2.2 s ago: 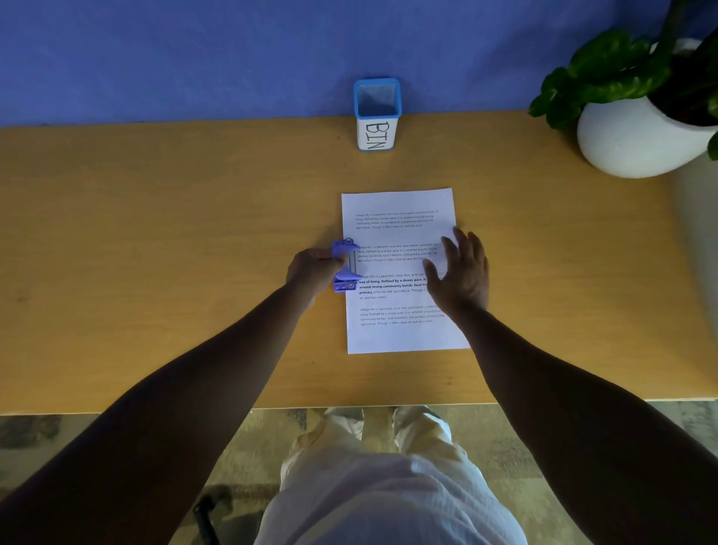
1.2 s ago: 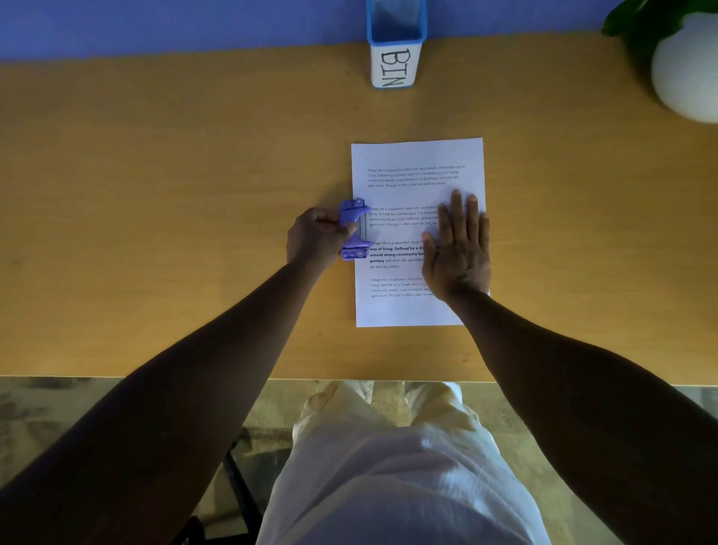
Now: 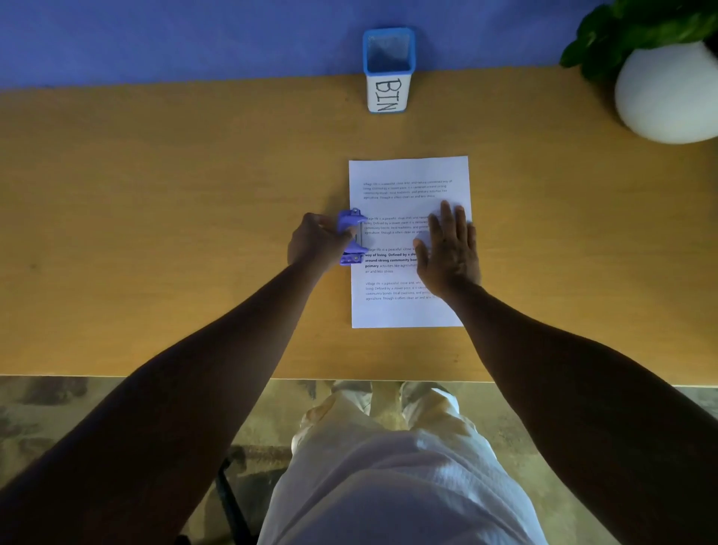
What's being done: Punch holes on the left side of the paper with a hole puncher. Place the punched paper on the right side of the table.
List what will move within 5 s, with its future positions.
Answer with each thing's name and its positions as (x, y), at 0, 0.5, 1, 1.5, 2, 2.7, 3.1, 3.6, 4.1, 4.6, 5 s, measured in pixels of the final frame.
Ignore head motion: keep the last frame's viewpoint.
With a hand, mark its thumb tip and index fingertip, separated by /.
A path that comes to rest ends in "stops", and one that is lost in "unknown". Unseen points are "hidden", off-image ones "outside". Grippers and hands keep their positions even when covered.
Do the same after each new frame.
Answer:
printed white paper sheet: (412, 240) (412, 240) (414, 243) (434, 246) (434, 234) (421, 226) (423, 191) (434, 149) (449, 153) (448, 154) (467, 135)
left hand: (353, 226)/(330, 224) (369, 260)/(315, 265) (383, 276)/(360, 290) (405, 273)/(391, 271) (408, 259)/(404, 245) (408, 229)/(412, 211) (393, 210)/(398, 194) (369, 119)/(370, 129) (382, 199)/(381, 152) (405, 169)/(406, 150) (425, 164)/(426, 149)
right hand: (420, 240)/(437, 212) (432, 239)/(449, 215) (442, 261)/(455, 239) (460, 269)/(477, 242) (489, 238)/(509, 226) (471, 219)/(452, 243) (483, 202)/(488, 190) (505, 160)/(514, 147) (520, 158)/(526, 147) (519, 157)/(531, 147) (520, 164)/(535, 153)

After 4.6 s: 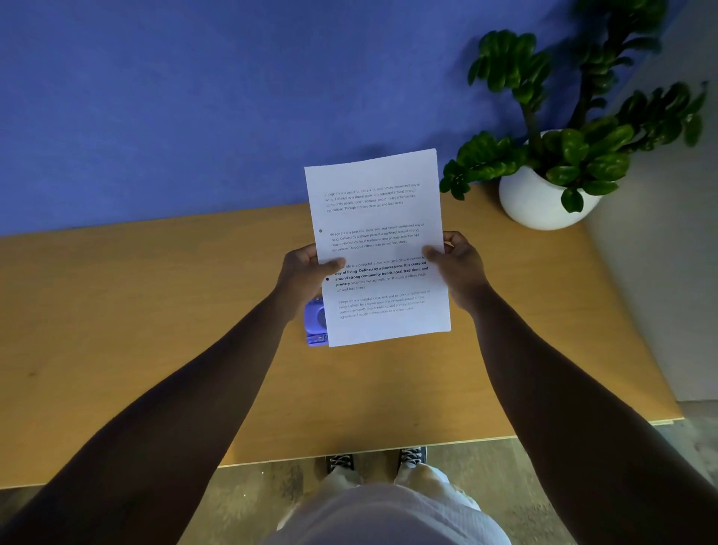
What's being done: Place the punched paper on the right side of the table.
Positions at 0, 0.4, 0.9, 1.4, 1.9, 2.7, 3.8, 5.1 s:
printed white paper sheet: (379, 251) (390, 237) (401, 257) (385, 265) (413, 281) (453, 250) stops
left hand: (344, 263)/(344, 250) (358, 259)/(357, 249) (368, 279)/(362, 271) (364, 281)/(362, 277) (387, 286)/(385, 281) (414, 251)/(413, 251) (417, 265)/(408, 246) (322, 284)/(322, 270)
right hand: (424, 249)/(430, 241) (424, 253)/(432, 245) (435, 279)/(439, 261) (428, 268)/(430, 256) (456, 281)/(455, 271) (501, 249)/(496, 239) (490, 255)/(497, 247) (379, 289)/(386, 271)

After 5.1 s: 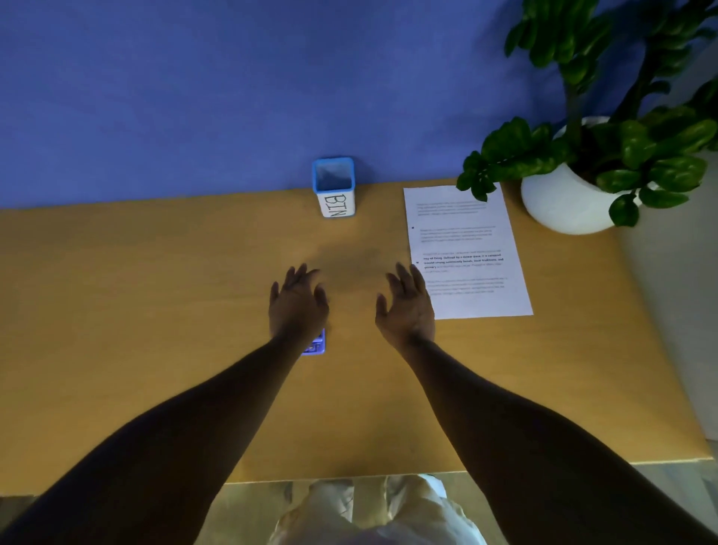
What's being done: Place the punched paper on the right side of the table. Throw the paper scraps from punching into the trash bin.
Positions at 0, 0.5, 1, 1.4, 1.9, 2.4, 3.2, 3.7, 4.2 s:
purple hole puncher: (315, 342) (315, 342) (308, 328) (297, 325) (219, 310) (208, 319) stops
left hand: (317, 287)/(317, 270) (294, 313)/(288, 309) (293, 316)/(293, 326) (282, 313)/(284, 320) (205, 295)/(204, 301) (194, 304)/(196, 314) (275, 321)/(271, 311) (315, 352)/(313, 337) (318, 354)/(316, 346)
right hand: (380, 296)/(389, 275) (344, 319)/(352, 295) (341, 327)/(349, 305) (340, 327)/(348, 305) (341, 326)/(351, 303) (341, 327)/(350, 305) (318, 308)/(316, 304) (316, 305)/(319, 303) (320, 306)/(324, 306)

